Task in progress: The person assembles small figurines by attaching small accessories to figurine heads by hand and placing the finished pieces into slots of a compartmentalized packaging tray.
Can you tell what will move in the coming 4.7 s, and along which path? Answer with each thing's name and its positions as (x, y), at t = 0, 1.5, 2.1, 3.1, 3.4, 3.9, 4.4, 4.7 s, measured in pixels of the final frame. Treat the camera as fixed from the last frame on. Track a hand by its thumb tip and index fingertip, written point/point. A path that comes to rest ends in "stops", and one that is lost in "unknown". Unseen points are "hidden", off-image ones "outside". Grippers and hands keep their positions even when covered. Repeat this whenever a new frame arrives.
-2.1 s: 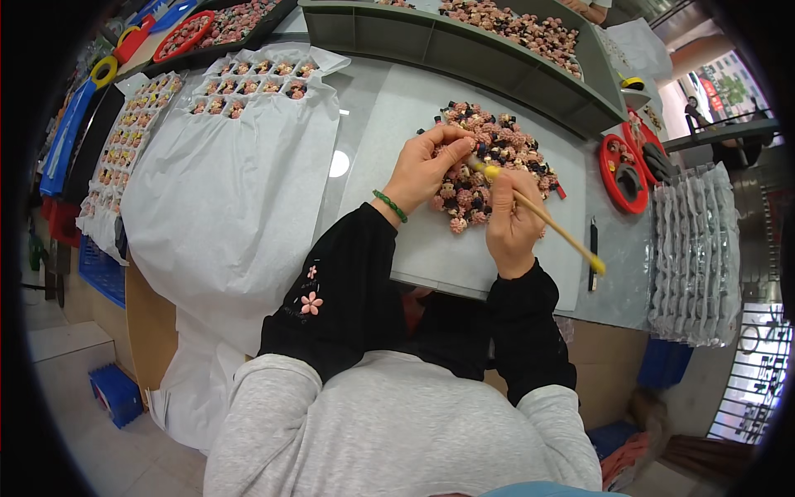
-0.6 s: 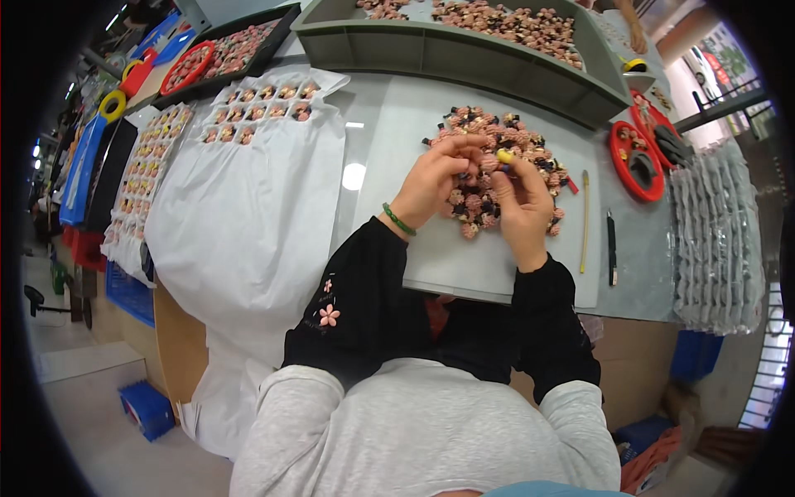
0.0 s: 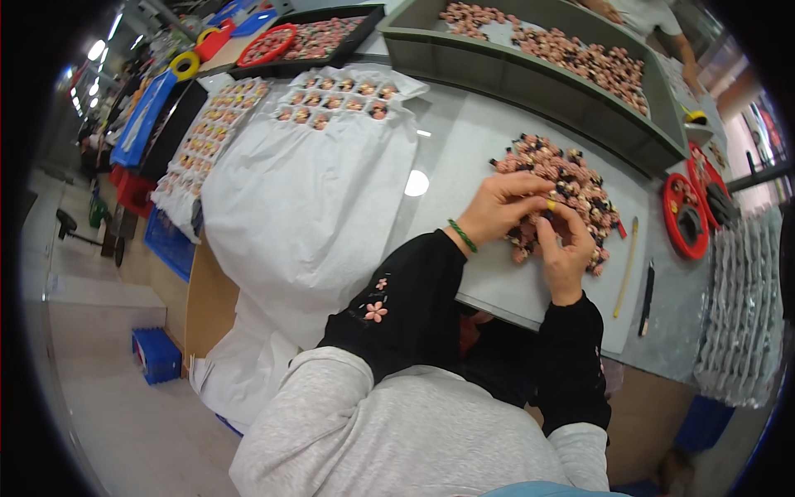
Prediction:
small pink-haired figurine: (544, 210) hidden (339, 129) stops
left hand: (539, 200)/(550, 185) (363, 123)/(339, 104) (518, 164)/(519, 152) unknown
right hand: (542, 220)/(550, 202) (547, 214)/(542, 201) (543, 209)/(544, 198) (551, 210)/(559, 202) (547, 209)/(553, 200) (551, 215)/(559, 206) (555, 205)/(559, 197) (551, 211)/(554, 205)

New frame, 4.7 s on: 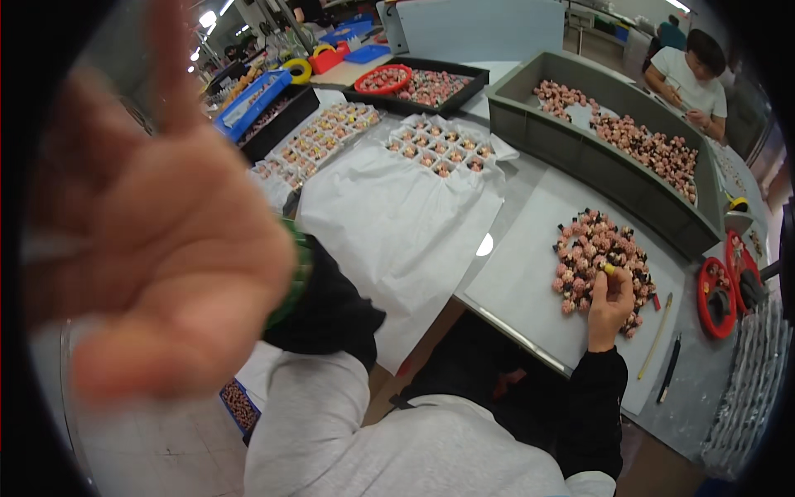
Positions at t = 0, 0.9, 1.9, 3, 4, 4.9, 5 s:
left hand: (102, 343)/(46, 225) (559, 297)/(570, 290) (565, 285)/(568, 311) (557, 301)/(570, 283) (462, 172)/(465, 153) (469, 181)/(457, 155) (473, 198)/(463, 169)
right hand: (603, 274)/(607, 270) (565, 320)/(585, 309) (572, 311)/(584, 293) (571, 316)/(577, 307) (563, 320)/(566, 316) stops

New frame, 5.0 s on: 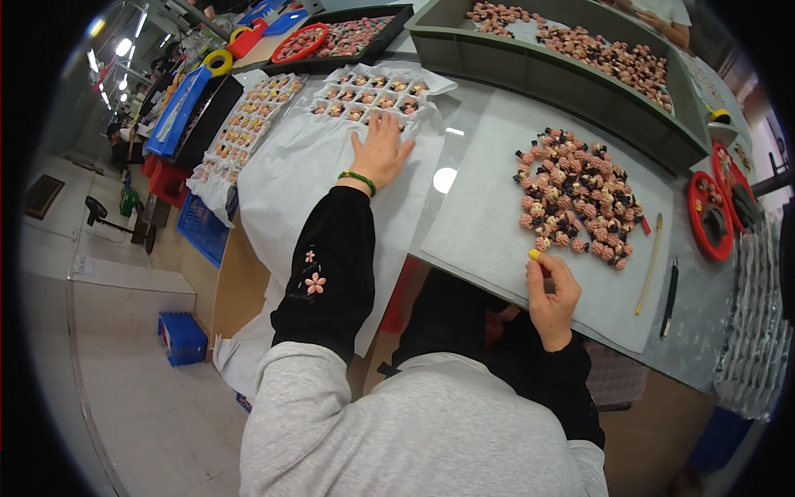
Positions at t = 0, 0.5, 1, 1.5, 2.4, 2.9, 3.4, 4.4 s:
small pink-haired figurine: hidden hidden hidden (557, 239) (524, 218) (556, 191) (556, 193) (550, 198)
left hand: (408, 142)/(390, 114) (405, 140)/(390, 121) (511, 156)/(531, 149) (541, 240)/(552, 220) (513, 205)/(532, 198) (543, 181)/(552, 181) (547, 206)/(557, 185) (553, 213)/(565, 188)
right hand: (532, 264)/(535, 257) (528, 262)/(531, 253) (525, 262)/(528, 253) (551, 254)/(560, 238) (563, 206)/(578, 189) (571, 204)/(584, 192) (563, 212)/(583, 192) (563, 212)/(568, 202)

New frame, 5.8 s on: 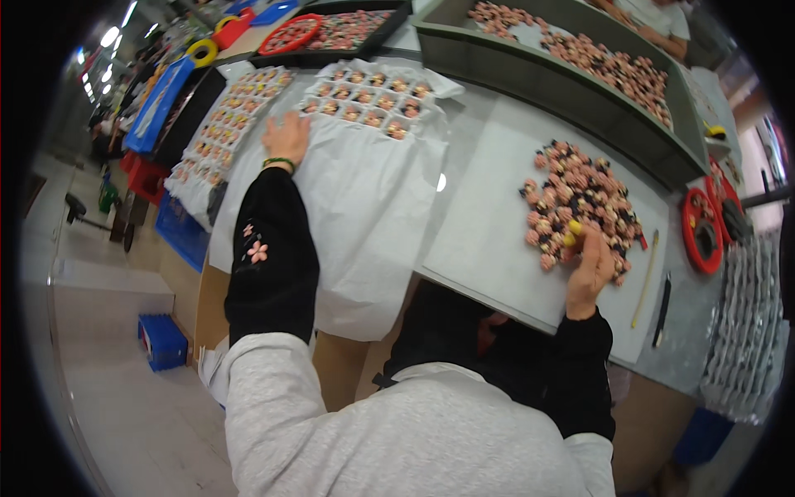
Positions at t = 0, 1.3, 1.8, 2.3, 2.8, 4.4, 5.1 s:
small pink-haired figurine: hidden (580, 220) (574, 202) (560, 190) (567, 217) (401, 56) (338, 111)
left hand: (309, 124)/(294, 118) (556, 212)/(569, 197) (545, 195)/(557, 181) (534, 186)/(541, 178) (555, 220)/(563, 200) (440, 57)/(434, 35) (329, 131)/(305, 120)
right hand: (594, 236)/(573, 226) (568, 227)/(586, 215) (589, 213)/(600, 199) (564, 202)/(569, 182) (564, 229)/(590, 207) (600, 227)/(585, 214) (596, 228)/(579, 220)

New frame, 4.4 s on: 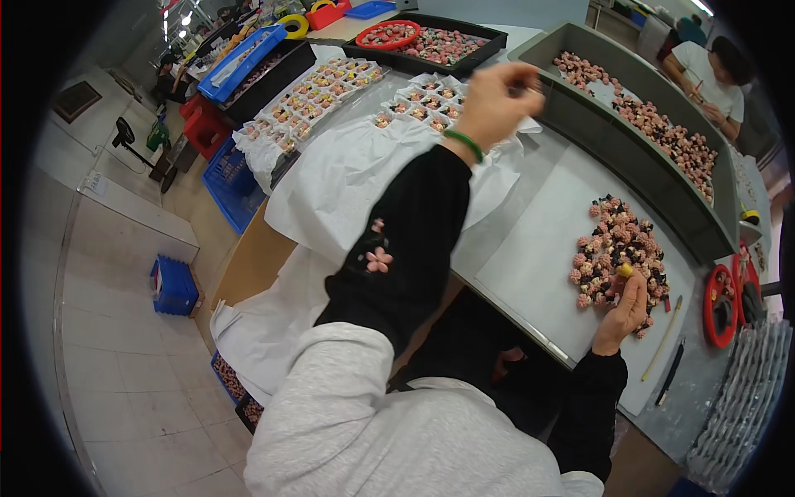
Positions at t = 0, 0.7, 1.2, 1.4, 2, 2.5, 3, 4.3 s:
small pink-haired figurine: (518, 87) (437, 115) (403, 130) stops
left hand: (539, 96)/(538, 76) (414, 134)/(393, 118) (581, 233)/(591, 221) (587, 250)/(601, 245) (587, 246)/(599, 236) (593, 255)/(607, 240) (593, 258)/(606, 244) (596, 258)/(602, 247)
right hand: (637, 280)/(627, 266) (634, 280)/(620, 270) (634, 280)/(623, 270) (628, 276)/(620, 270) (611, 270)/(620, 265) (603, 271)/(615, 265) stops

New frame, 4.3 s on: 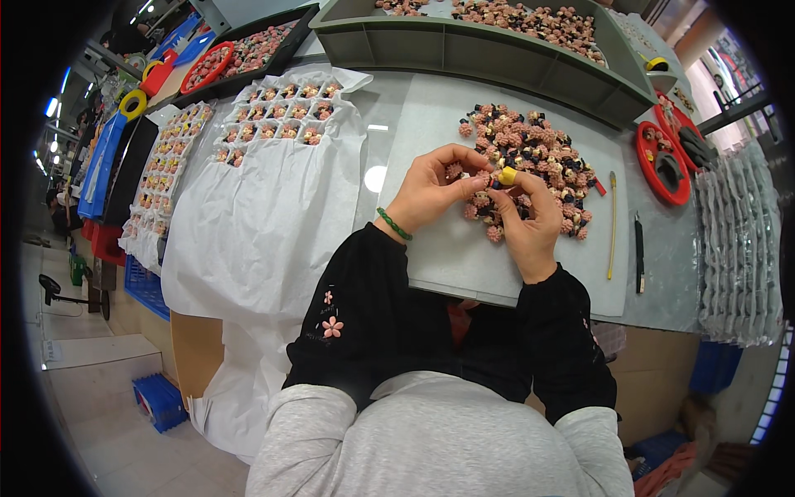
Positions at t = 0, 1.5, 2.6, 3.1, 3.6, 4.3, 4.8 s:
small pink-haired figurine: (488, 179) (481, 151) hidden (256, 158) stops
small pink-haired figurine: hidden hidden hidden (478, 193) (499, 172) (491, 177) (517, 184)
left hand: (482, 181)/(485, 164) (485, 165)/(489, 130) (279, 150)/(248, 142) (481, 198)/(468, 177) (488, 182)/(489, 160) (485, 185)/(486, 147) (460, 167)/(453, 150)
right hand: (495, 192)/(508, 176) (525, 182)/(521, 177) (537, 179)/(539, 160) (527, 178)/(534, 164) (514, 182)/(522, 169) (496, 195)/(510, 172) (512, 188)/(524, 168)

